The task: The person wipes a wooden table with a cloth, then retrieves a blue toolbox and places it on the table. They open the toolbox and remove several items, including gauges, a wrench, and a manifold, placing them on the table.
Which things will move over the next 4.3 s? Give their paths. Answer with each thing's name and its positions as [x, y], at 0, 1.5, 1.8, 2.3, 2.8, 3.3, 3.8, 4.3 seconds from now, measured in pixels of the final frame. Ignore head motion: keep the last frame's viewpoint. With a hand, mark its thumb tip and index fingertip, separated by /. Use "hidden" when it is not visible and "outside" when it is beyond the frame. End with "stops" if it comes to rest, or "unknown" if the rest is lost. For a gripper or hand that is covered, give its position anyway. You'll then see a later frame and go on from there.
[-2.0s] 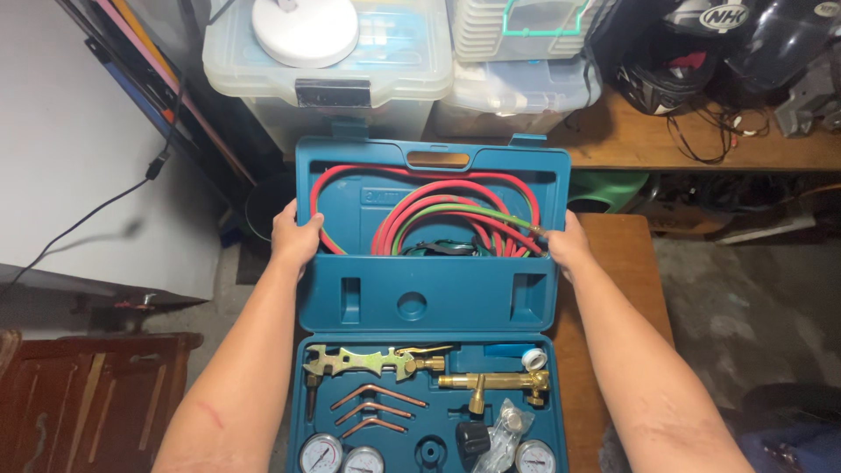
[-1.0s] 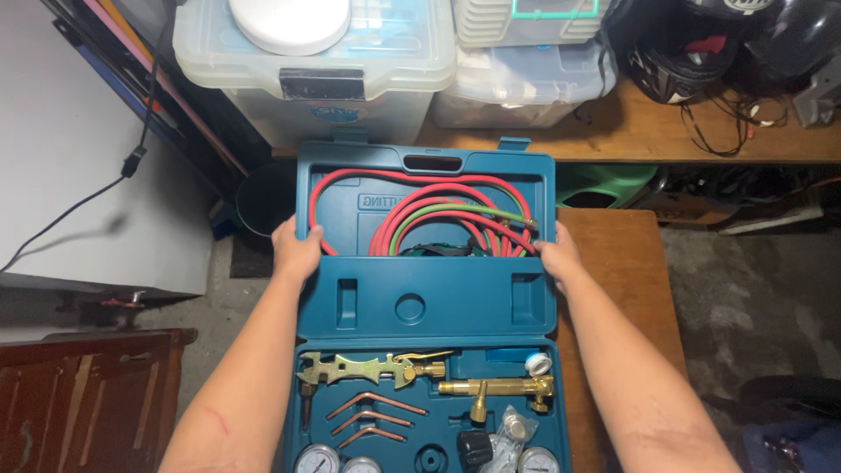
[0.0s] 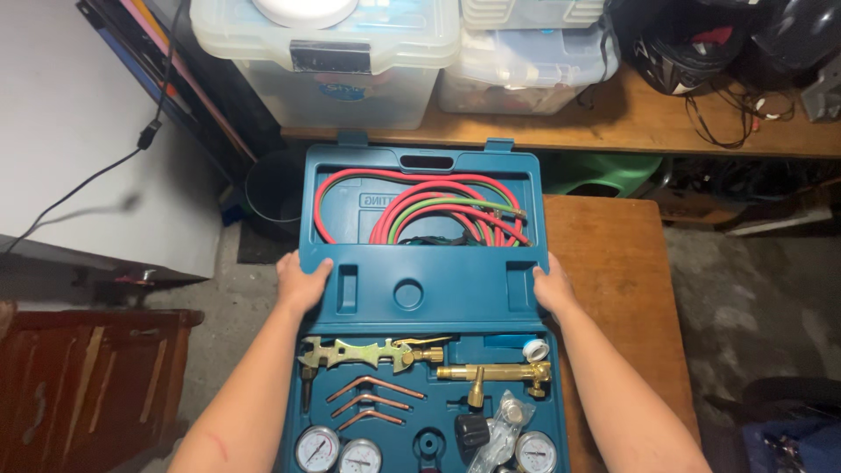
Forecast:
blue plastic toolbox: [424, 319] [430, 315] [423, 319] [427, 338] stops
black regulator knob: [472, 432] [472, 432] [472, 432] [472, 432] [439, 427] [429, 436] stops
spark lighter in clear plastic bag: [501, 434] [501, 434] [501, 434] outside outside stops
left hand: [330, 262]/[311, 252] [294, 437]/[296, 434] [289, 448]/[290, 446] outside outside outside outside outside
right hand: [537, 267]/[542, 250] [563, 460]/[563, 439] [560, 470]/[562, 447] outside/[503, 464] outside/[451, 434] outside/[438, 439] outside outside

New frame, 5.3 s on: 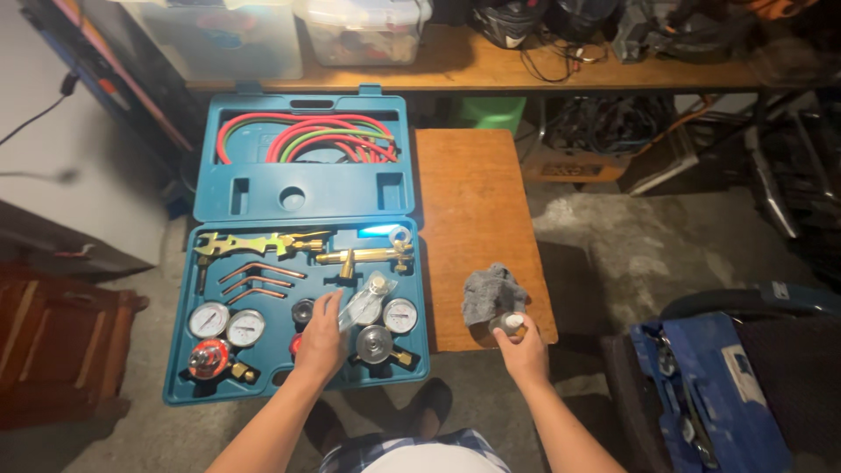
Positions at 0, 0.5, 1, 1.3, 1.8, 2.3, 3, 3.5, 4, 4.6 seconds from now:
spark lighter in clear plastic bag: [363, 302] [321, 294] [281, 287] [282, 275] [287, 277] [285, 296] stops
small clear spray bottle: [510, 325] [487, 314] [406, 194] [394, 182] [393, 186] stops
gray cloth: [493, 293] [493, 293] [493, 293] [493, 293] [493, 293] [493, 293] [481, 294] [476, 289] [350, 200] [326, 206]
small brass nozzle fitting: [347, 265] [347, 265] [347, 265] [347, 265] [347, 265] [320, 259] [344, 274] [360, 284] [348, 279] [348, 282]
left hand: [343, 331]/[338, 292] [310, 328]/[291, 294] [284, 317]/[260, 288] [282, 308]/[261, 283] [283, 305]/[266, 278] [333, 261]/[307, 264] [355, 278]/[354, 284] [351, 285]/[352, 276] [335, 292]/[329, 267] [344, 360]/[335, 339]
right hand: [497, 331]/[517, 317] [472, 321]/[486, 301] [395, 201]/[404, 188] [380, 188]/[391, 176] [379, 188]/[392, 175] [417, 212]/[433, 194] [481, 287]/[499, 277] [475, 284]/[485, 272] [384, 214]/[391, 197] [362, 365]/[370, 319]

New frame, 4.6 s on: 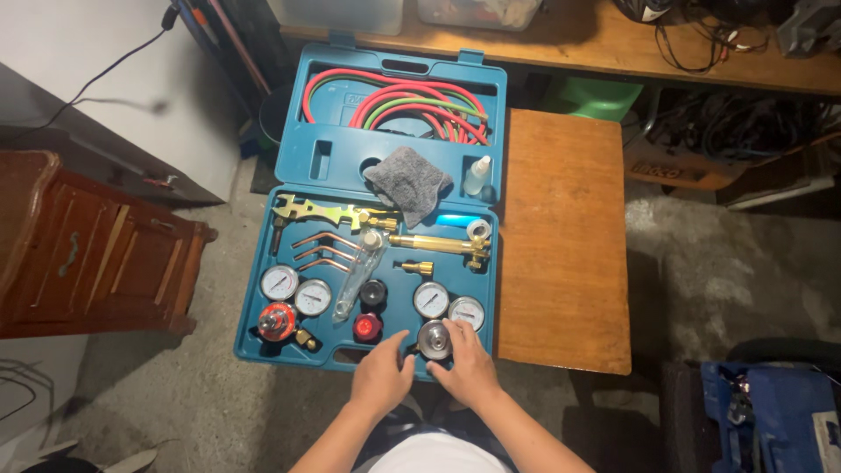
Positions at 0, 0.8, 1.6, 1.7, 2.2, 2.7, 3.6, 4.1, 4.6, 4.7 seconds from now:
chrome regulator with two gauges: [442, 325] [442, 324] [444, 326] [444, 326] [467, 329] [521, 336] [596, 337] [596, 333] stops
left hand: [412, 358]/[405, 332] [410, 365]/[405, 341] [425, 349]/[400, 325] [430, 345]/[408, 323] [455, 362]/[464, 344] [500, 357]/[505, 343] [521, 365]/[514, 352] [515, 373]/[508, 361] [515, 370]/[511, 355] [514, 367]/[512, 353]
right hand: [429, 366]/[445, 321] [435, 361]/[437, 319] [435, 367]/[437, 321] [434, 369]/[437, 322] [457, 375]/[462, 328] [506, 379]/[525, 334] [587, 376]/[596, 333] [593, 370]/[593, 329] [593, 367]/[596, 324] [588, 366]/[607, 321]

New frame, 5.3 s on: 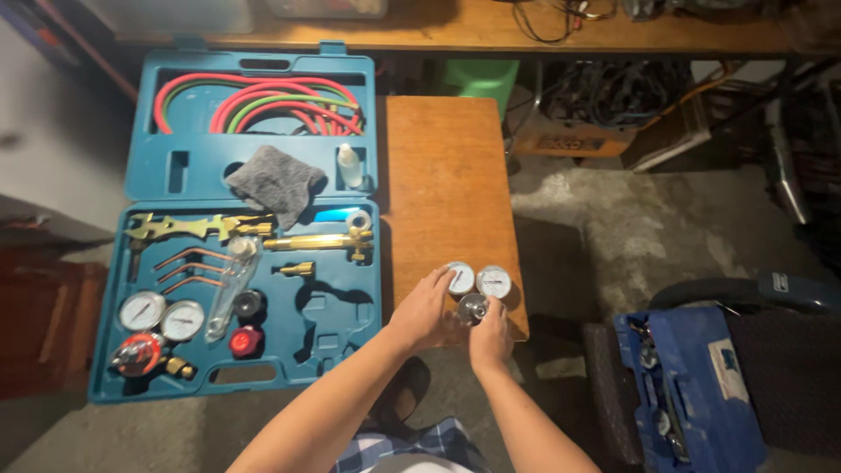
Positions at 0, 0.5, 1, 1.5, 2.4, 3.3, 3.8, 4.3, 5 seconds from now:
chrome regulator with two gauges: [474, 294] [479, 292] [483, 291] [483, 300] [494, 296] stops
red regulator with two gauges: [149, 336] [149, 336] [149, 336] [149, 336] [149, 336] [146, 334] [147, 326] [159, 322] [147, 320]
left hand: [449, 316]/[450, 271] [459, 300]/[460, 265] [461, 303]/[456, 267] [466, 326]/[452, 295] [371, 303]/[362, 274] [152, 373]/[82, 357] [142, 364]/[96, 342] [128, 361]/[111, 343] [90, 336]/[78, 327]
right hand: [476, 314]/[489, 295] [484, 317]/[492, 283] [477, 310]/[510, 292] [491, 314]/[509, 281] [521, 296]/[550, 269] [251, 336]/[263, 313] [138, 375]/[134, 325] [119, 367]/[110, 322] [72, 366]/[88, 318]

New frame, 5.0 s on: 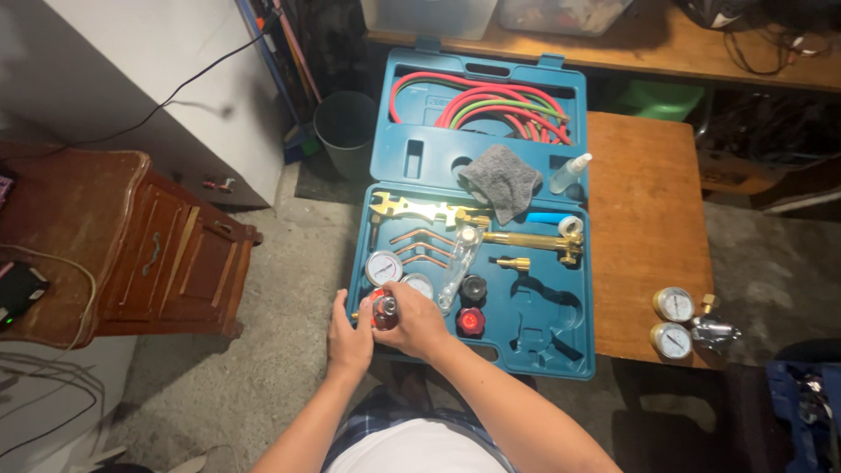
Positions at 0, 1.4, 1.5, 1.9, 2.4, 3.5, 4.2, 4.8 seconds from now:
red regulator with two gauges: [390, 294] [638, 300] [631, 301] [621, 298] [612, 299] [602, 302] [606, 302] [613, 305]
left hand: [365, 303]/[341, 291] [585, 320]/[566, 310] [585, 321]/[567, 312] [587, 326]/[568, 317] [589, 328]/[570, 319] [590, 326]/[570, 316] [584, 321]/[564, 309] [582, 343]/[568, 321]
right hand: [373, 328]/[385, 287] [635, 319]/[669, 296] [632, 321]/[663, 295] [625, 317]/[653, 292] [620, 318]/[644, 292] [614, 326]/[637, 291] [625, 333]/[653, 295] [657, 328]/[679, 301]

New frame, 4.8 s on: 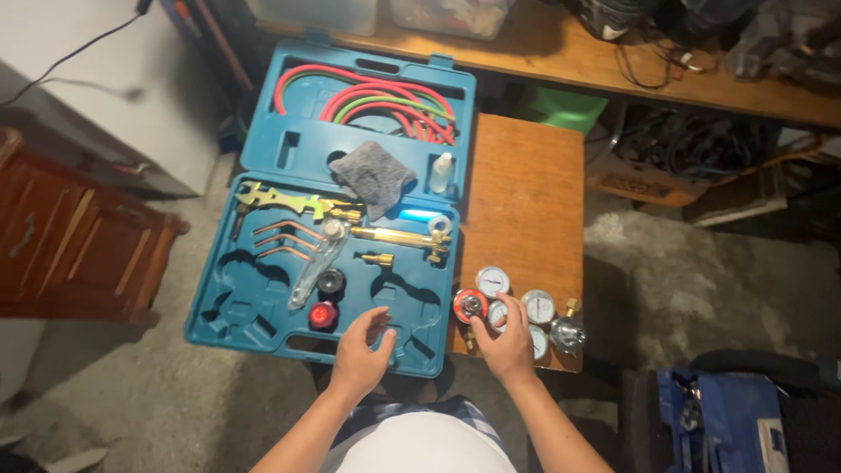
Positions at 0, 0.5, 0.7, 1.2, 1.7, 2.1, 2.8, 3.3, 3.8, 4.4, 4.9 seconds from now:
brass torch handle: [399, 238] [399, 238] [399, 238] [401, 235] [400, 236] [398, 233] [414, 238] [424, 274] [481, 263] [499, 221] [493, 228]
left hand: [391, 332]/[385, 310] [330, 340]/[326, 320] [319, 326]/[312, 304] [331, 319]/[324, 272] [348, 306]/[358, 274] [349, 304]/[359, 275] [381, 297]/[370, 264] [425, 277]/[433, 285] [481, 271]/[488, 282] [490, 240]/[486, 233] [486, 214]/[480, 210]
right hand: [473, 320]/[498, 294] [422, 321]/[433, 294] [408, 312]/[419, 283] [417, 244]/[432, 221] [419, 235]/[426, 223] [411, 229]/[417, 218] [433, 239]/[445, 237] [441, 310]/[437, 309] [474, 248]/[481, 260] [512, 196]/[506, 210] [516, 233]/[527, 234]

